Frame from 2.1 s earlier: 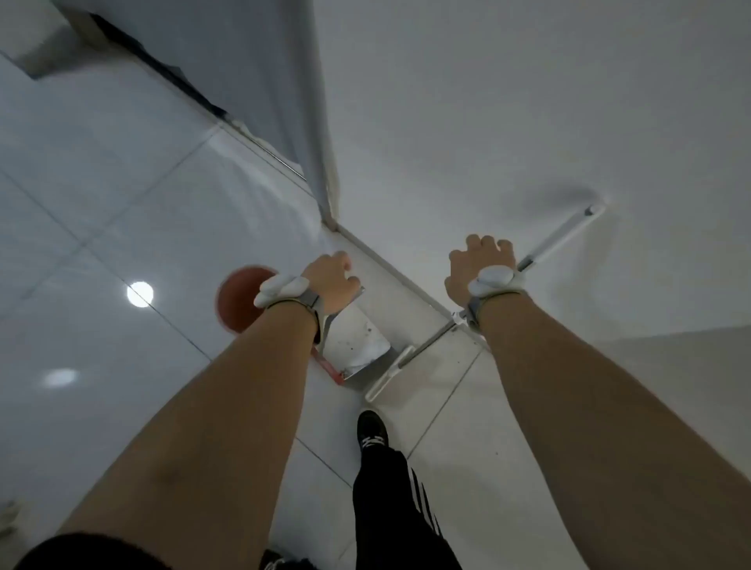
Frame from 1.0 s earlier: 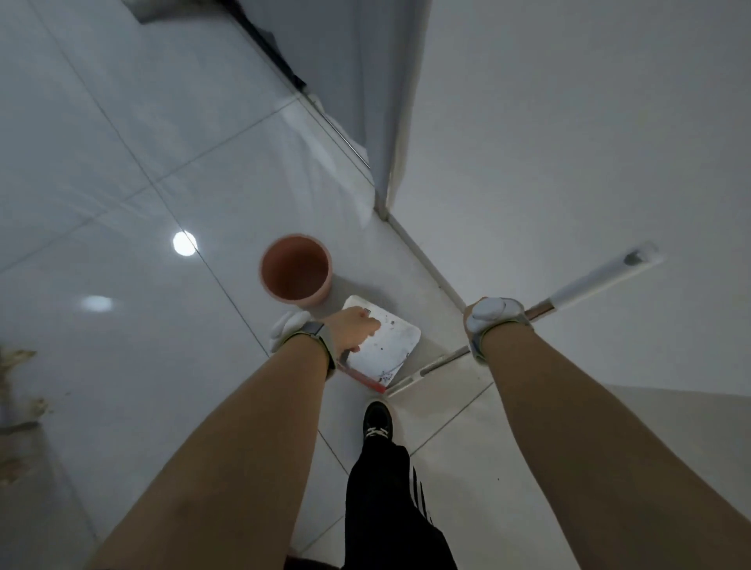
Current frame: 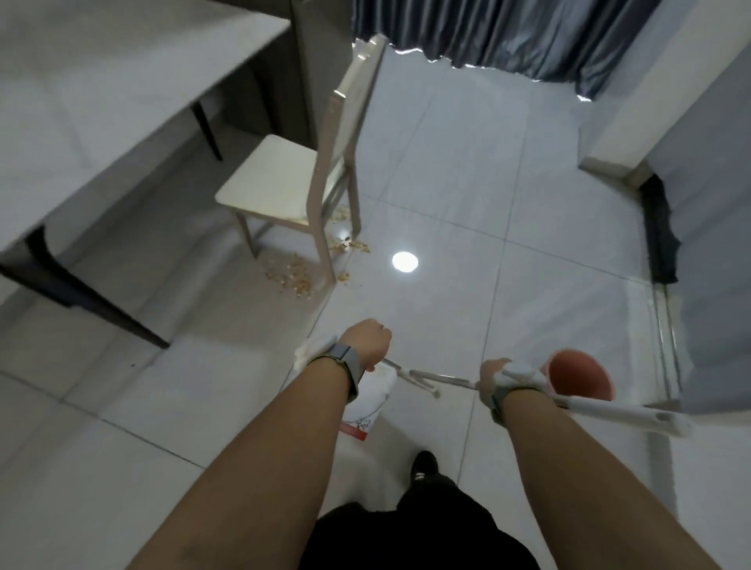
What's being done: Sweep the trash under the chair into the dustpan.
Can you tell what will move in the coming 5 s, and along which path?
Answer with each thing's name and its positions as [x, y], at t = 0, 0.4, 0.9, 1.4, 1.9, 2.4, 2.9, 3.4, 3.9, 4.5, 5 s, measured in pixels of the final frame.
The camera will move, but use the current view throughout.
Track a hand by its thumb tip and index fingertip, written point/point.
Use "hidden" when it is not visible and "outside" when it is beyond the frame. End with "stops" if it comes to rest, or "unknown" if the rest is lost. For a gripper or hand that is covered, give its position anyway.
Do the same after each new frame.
white dustpan with red trim and long handle: [368, 400] [265, 341] [226, 271] [192, 232] [201, 246] [199, 247] [201, 252] [204, 250] [211, 247] [209, 251] [202, 245]
white broom with metal pole: [505, 390] [379, 312] [305, 249] [259, 236] [252, 260] [268, 285] [268, 246] [273, 267] [275, 260] [271, 260] [273, 241]
yellow-brown food scraps: [293, 279] [293, 279] [293, 279] [293, 279] [293, 279] [281, 260] [256, 244] [243, 228] [241, 226] [234, 221] [216, 206]
left hand: [380, 333]/[382, 350] [241, 275]/[241, 293] [189, 232]/[191, 248] [185, 215]/[176, 225] [204, 219]/[202, 238] [203, 229]/[194, 239] [209, 229]/[200, 238] [208, 227]/[204, 243] [219, 223]/[218, 235] [217, 232]/[208, 242] [211, 227]/[201, 237]
right hand: [476, 382]/[481, 383] [379, 321]/[380, 325] [316, 257]/[313, 257] [264, 242]/[266, 243] [252, 266]/[255, 271] [268, 285]/[273, 290] [267, 253]/[275, 254] [274, 266]/[281, 272] [278, 265]/[280, 270] [271, 267]/[279, 269] [278, 251]/[282, 247]

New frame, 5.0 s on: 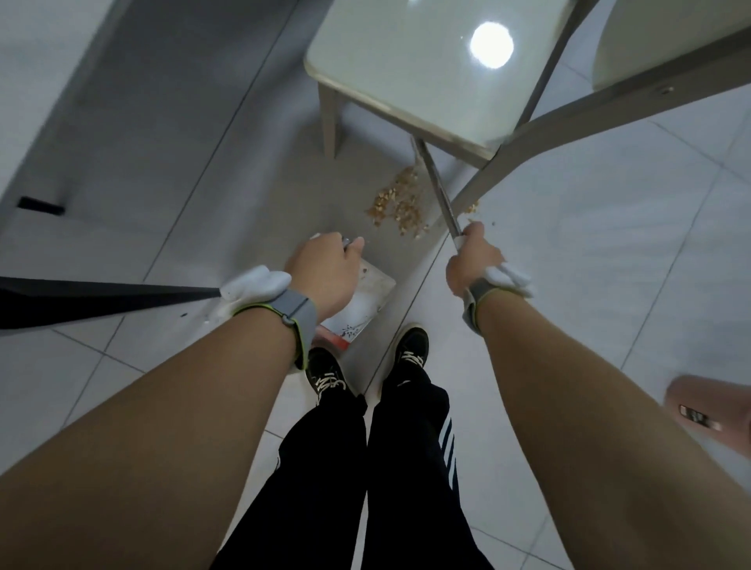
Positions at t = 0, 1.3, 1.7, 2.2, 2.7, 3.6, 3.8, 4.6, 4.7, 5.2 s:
white dustpan with red trim and long handle: [357, 303] [337, 288] [339, 297] [369, 297] [386, 305] [423, 289] [430, 287] [421, 301] [424, 301] [392, 312]
white broom with metal pole: [455, 233] [397, 264] [451, 333] [439, 303] [477, 337] [511, 344] [494, 324] [463, 336] [469, 354] [478, 331]
yellow-brown food scraps: [398, 203] [398, 203] [423, 237] [425, 246] [437, 252] [463, 245] [463, 245] [427, 288] [422, 294] [368, 329]
left hand: [357, 231]/[342, 266] [296, 254]/[286, 284] [303, 269]/[296, 298] [345, 253]/[328, 282] [367, 257]/[352, 289] [404, 246]/[386, 270] [414, 245]/[393, 264] [427, 225]/[406, 245] [422, 230]/[403, 253] [379, 252]/[362, 280]
right hand: [463, 259]/[466, 242] [402, 287]/[396, 285] [458, 359]/[457, 358] [441, 321]/[439, 321] [482, 356]/[490, 351] [514, 354]/[514, 354] [498, 346]/[505, 337] [478, 347]/[472, 346] [482, 364]/[473, 357] [487, 341]/[481, 343]

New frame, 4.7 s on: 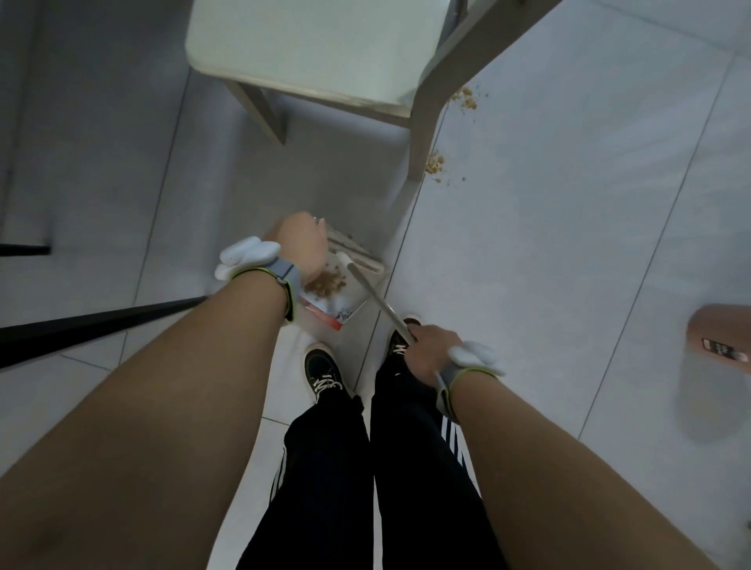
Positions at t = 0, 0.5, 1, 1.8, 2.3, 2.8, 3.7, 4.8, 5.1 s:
white dustpan with red trim and long handle: [340, 288] [305, 306] [278, 324] [255, 344] [364, 307] [567, 234] [667, 148] [604, 107] [618, 106]
white broom with metal pole: [405, 333] [414, 307] [378, 355] [363, 385] [467, 311] [641, 196] [701, 100] [639, 156] [596, 95]
yellow-brown food scraps: [327, 283] [283, 327] [253, 346] hidden hidden [553, 252] hidden hidden hidden
left hand: [321, 215]/[310, 242] [277, 247]/[268, 279] [250, 273]/[240, 306] [233, 300]/[226, 330] [347, 252]/[340, 289] [534, 180]/[531, 217] [648, 112]/[643, 160] [606, 107]/[604, 138] [606, 104]/[604, 137]
right hand: [415, 342]/[413, 334] [421, 316]/[422, 318] [391, 365]/[391, 361] [363, 403]/[376, 396] [479, 330]/[480, 331] [668, 202]/[650, 217] [733, 99]/[719, 113] [653, 164]/[647, 178] [609, 109]/[602, 116]

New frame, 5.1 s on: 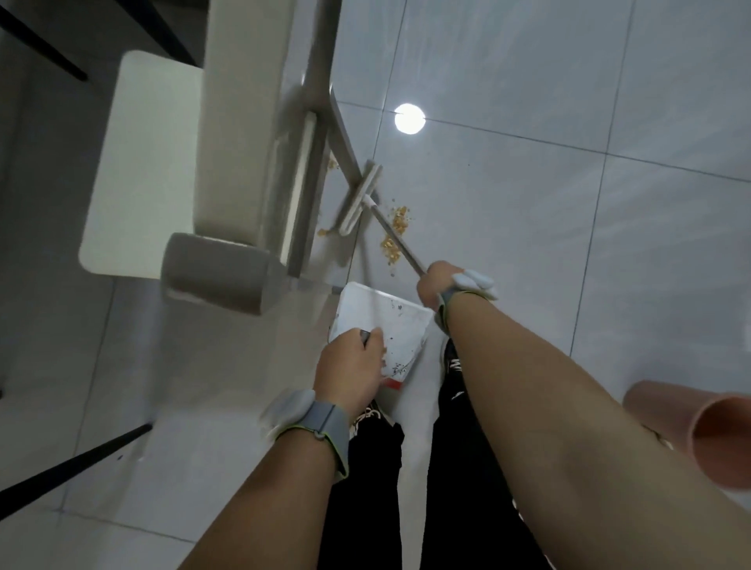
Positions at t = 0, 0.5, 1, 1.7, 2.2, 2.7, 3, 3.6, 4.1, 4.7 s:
white dustpan with red trim and long handle: [385, 329] [421, 306] [445, 302] [440, 303] [428, 304] [432, 295] [431, 307] [413, 334] [401, 334] [401, 307]
white broom with metal pole: [420, 270] [487, 299] [497, 291] [485, 219] [517, 313] [491, 281] [517, 336] [478, 337] [482, 334] [382, 255]
yellow-brown food scraps: hidden hidden [440, 323] [439, 325] [421, 326] [417, 313] [418, 326] [402, 367] [387, 365] [392, 335]
left hand: [378, 325]/[370, 361] [405, 291]/[404, 323] [422, 293]/[418, 325] [413, 300]/[418, 322] [392, 279]/[396, 303] [398, 241]/[404, 262] [402, 260]/[400, 283] [377, 306]/[384, 338] [360, 308]/[364, 336] [367, 283]/[371, 305]
right hand: [428, 285]/[432, 283] [497, 304]/[496, 316] [507, 296]/[509, 303] [497, 237]/[494, 229] [526, 321]/[516, 311] [509, 297]/[504, 295] [537, 339]/[536, 350] [494, 350]/[494, 354] [495, 352]/[499, 348] [394, 262]/[391, 264]

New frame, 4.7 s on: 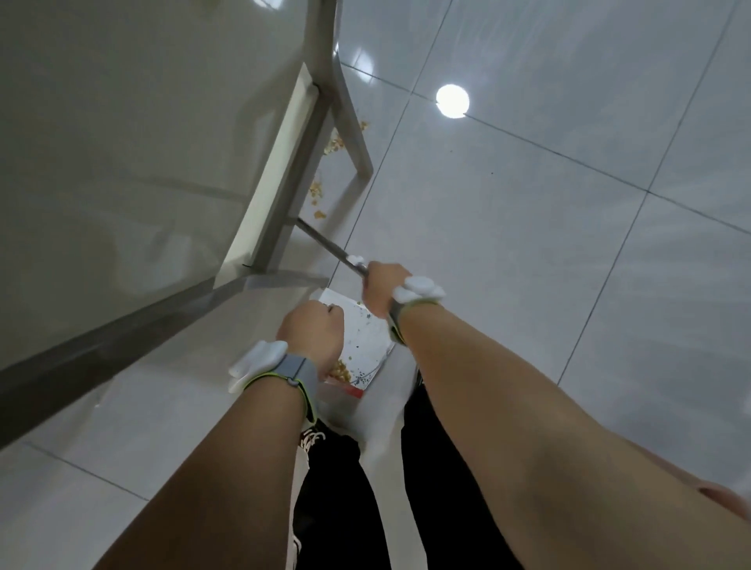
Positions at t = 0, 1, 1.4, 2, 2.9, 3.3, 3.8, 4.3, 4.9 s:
white dustpan with red trim and long handle: [358, 340] [361, 361] [365, 368] [364, 364] [367, 362] [368, 366] [391, 358] [418, 323] [408, 320]
white broom with metal pole: [359, 268] [381, 280] [468, 365] [367, 298] [426, 329] [478, 367] [511, 305] [501, 257] [487, 334]
yellow-brown food scraps: [340, 371] [343, 388] [340, 397] [346, 388] [340, 394] [343, 394] [371, 394] [399, 352] [388, 341]
left hand: [327, 303]/[322, 333] [328, 318]/[326, 352] [337, 320]/[336, 353] [337, 312]/[337, 344] [344, 313]/[341, 350] [341, 318]/[335, 351] [359, 316]/[359, 357] [376, 266]/[380, 302] [369, 264]/[368, 270]
right hand: [370, 280]/[368, 279] [400, 305]/[394, 301] [485, 390]/[486, 401] [371, 312]/[373, 310] [429, 334]/[435, 343] [487, 373]/[491, 391] [512, 323]/[524, 327] [510, 272]/[511, 275] [503, 351]/[503, 357]

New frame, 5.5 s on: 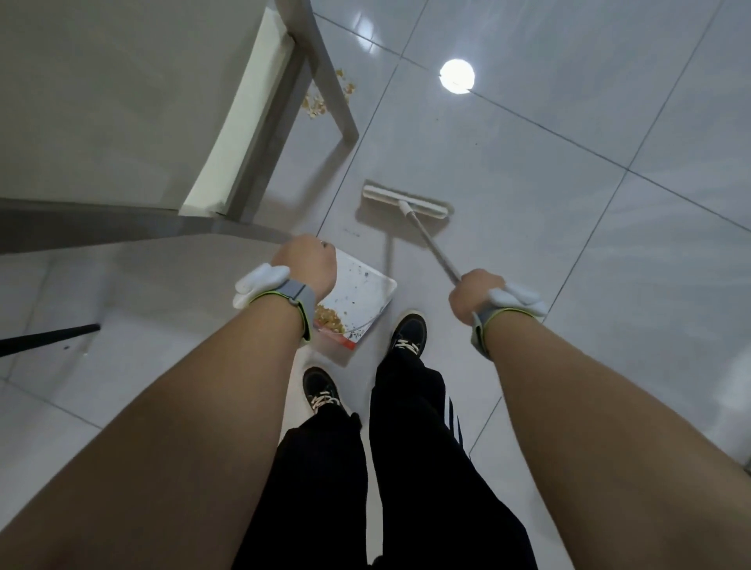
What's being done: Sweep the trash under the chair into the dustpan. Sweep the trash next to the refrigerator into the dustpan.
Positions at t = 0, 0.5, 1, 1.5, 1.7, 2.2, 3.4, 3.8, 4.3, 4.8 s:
white dustpan with red trim and long handle: [351, 296] [342, 322] [340, 329] [333, 323] [321, 334] [290, 362] [606, 104] outside outside outside
white broom with metal pole: [454, 277] [439, 369] [454, 314] [406, 387] [432, 368] [380, 383] [742, 160] outside outside outside
yellow-brown food scraps: [329, 320] [322, 340] [317, 353] [316, 347] [298, 355] [265, 377] [569, 179] outside outside outside
left hand: [320, 243]/[315, 273] [327, 257]/[323, 287] [291, 280]/[288, 309] [295, 267]/[293, 289] [280, 284]/[274, 317] [261, 304]/[255, 333] outside outside outside outside
right hand: [466, 300]/[463, 301] [451, 381]/[445, 390] [461, 331]/[457, 337] [419, 395]/[413, 397] [442, 380]/[437, 383] [393, 392]/[398, 385] [745, 213]/[716, 239] outside outside outside

